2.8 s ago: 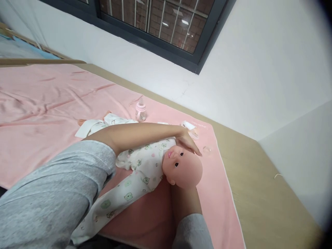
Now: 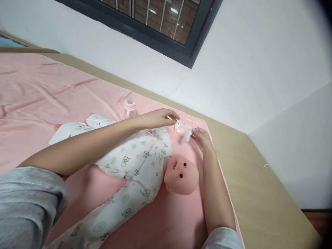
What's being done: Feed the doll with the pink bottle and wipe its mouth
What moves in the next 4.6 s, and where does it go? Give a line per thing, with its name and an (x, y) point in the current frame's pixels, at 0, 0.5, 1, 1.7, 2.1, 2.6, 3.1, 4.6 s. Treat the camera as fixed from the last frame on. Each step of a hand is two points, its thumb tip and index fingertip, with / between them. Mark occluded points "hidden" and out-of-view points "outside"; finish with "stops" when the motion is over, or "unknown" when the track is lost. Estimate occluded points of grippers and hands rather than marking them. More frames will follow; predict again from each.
white wipe: (187, 135) (179, 144) (169, 150) (163, 143) (169, 162) (169, 165) (169, 162) (171, 159)
left hand: (175, 123)/(180, 120) (174, 141)/(183, 121) (167, 151)/(168, 149) (173, 146)/(168, 143) (170, 160)/(173, 163) (170, 163)/(172, 166) (170, 160)/(170, 164) (169, 156)/(175, 160)
right hand: (193, 130)/(193, 132) (183, 143)/(190, 144) (180, 148)/(187, 150) (191, 127)/(191, 122) (184, 138)/(183, 137) stops

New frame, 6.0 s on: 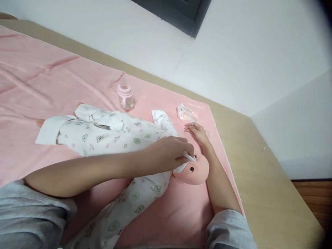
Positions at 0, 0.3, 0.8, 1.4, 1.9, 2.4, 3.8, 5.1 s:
white wipe: (185, 161) (186, 157) (185, 160) (183, 162) (182, 157) (182, 154) hidden (168, 116)
left hand: (185, 158)/(189, 161) (185, 155)/(189, 159) (183, 157)/(187, 163) (178, 158)/(186, 165) (178, 154)/(183, 159) (179, 150)/(183, 155) unknown
right hand: (188, 126)/(187, 125) (188, 126)/(187, 126) (188, 126)/(187, 126) (188, 126)/(187, 126) (189, 126)/(187, 126) (188, 126)/(187, 126) (188, 126)/(187, 126) (176, 122)/(180, 111)

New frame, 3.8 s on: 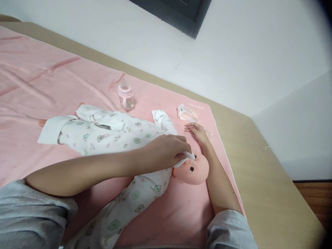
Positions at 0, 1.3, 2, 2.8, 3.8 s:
pink baby bottle: (126, 95) (126, 95) (126, 95) (125, 96) (148, 82)
white wipe: hidden (168, 116) (193, 120) (186, 112) (186, 112)
right hand: (189, 126)/(187, 126) (176, 122)/(180, 111) (199, 119)/(195, 116) (209, 126)/(215, 123) unknown

